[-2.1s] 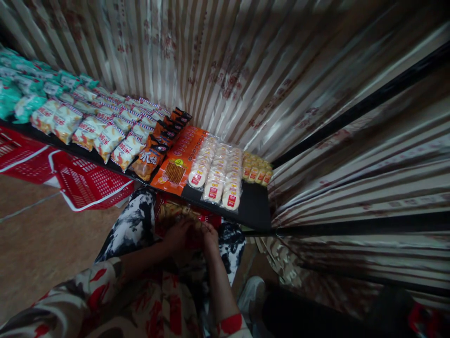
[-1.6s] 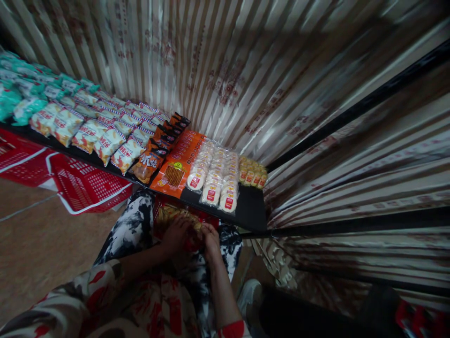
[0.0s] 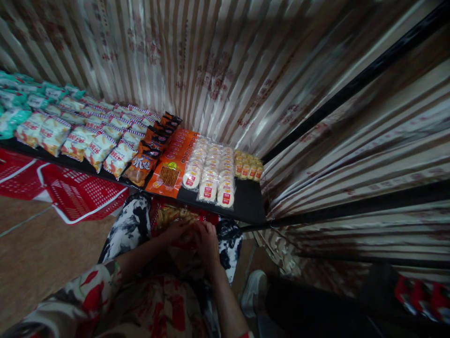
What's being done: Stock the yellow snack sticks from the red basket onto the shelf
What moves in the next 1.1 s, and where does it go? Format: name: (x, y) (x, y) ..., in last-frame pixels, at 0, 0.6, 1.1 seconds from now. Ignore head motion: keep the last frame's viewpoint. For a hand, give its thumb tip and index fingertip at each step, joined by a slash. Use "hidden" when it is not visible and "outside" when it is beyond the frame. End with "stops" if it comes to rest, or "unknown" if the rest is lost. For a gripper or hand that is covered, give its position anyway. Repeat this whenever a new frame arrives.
yellow snack stick packet: (193, 225) (201, 223) (209, 222)
left hand: (192, 226)/(194, 227) (191, 233)/(190, 238) (208, 223)/(209, 222)
right hand: (198, 233)/(194, 222) (190, 247)/(189, 228) (209, 232)/(211, 222)

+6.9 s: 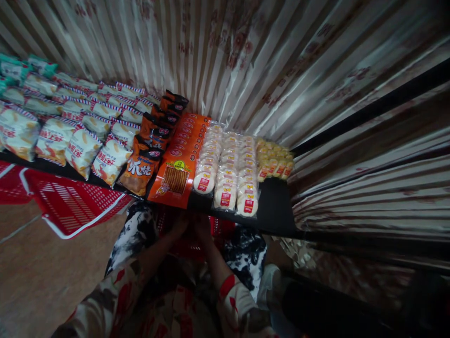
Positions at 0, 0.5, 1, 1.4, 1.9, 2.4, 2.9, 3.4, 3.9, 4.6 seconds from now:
yellow snack stick packet: hidden hidden hidden (198, 228) (199, 233) (199, 238) (199, 240) (202, 239) (222, 239) (242, 244)
left hand: (192, 216)/(194, 212) (196, 221)/(196, 215) (194, 227)/(194, 214) (194, 234)/(195, 223) (189, 243)/(194, 225) (188, 245)/(194, 229) (189, 248)/(195, 231) (191, 245)/(197, 230) (210, 238)/(213, 234) unknown

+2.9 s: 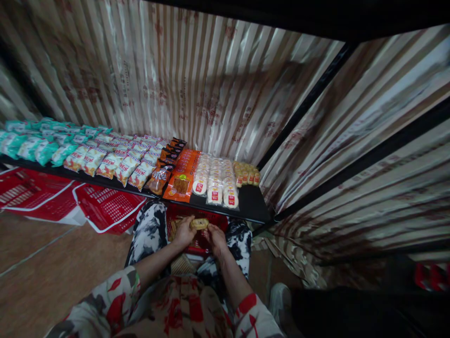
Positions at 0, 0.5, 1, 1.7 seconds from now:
yellow snack stick packet: (200, 224) (202, 221) (214, 214) (227, 216)
left hand: (193, 230)/(196, 218) (194, 225)/(198, 215) (206, 212)/(208, 212) unknown
right hand: (207, 224)/(209, 226) (209, 221)/(211, 223) (225, 211)/(223, 208) (236, 205)/(229, 205)

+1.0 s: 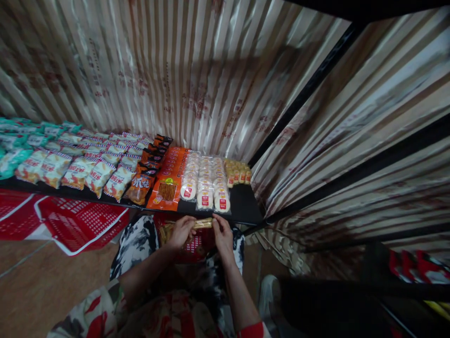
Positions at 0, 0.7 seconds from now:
yellow snack stick packet: (203, 223) (218, 225)
right hand: (215, 220)/(213, 216) (227, 212)/(220, 211)

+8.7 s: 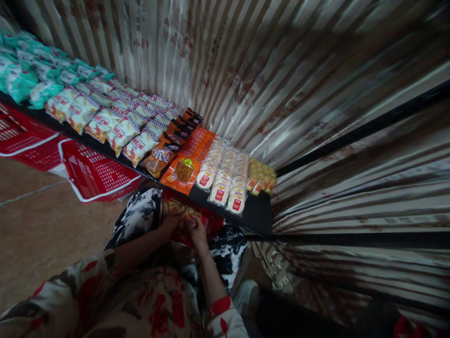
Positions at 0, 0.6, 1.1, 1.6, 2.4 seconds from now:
yellow snack stick packet: (186, 217) (195, 217) (206, 212) (220, 216) (249, 220)
left hand: (185, 217)/(186, 215) (196, 220)/(194, 214) (209, 217)/(205, 209) (218, 221)/(218, 214) (244, 220)/(247, 218)

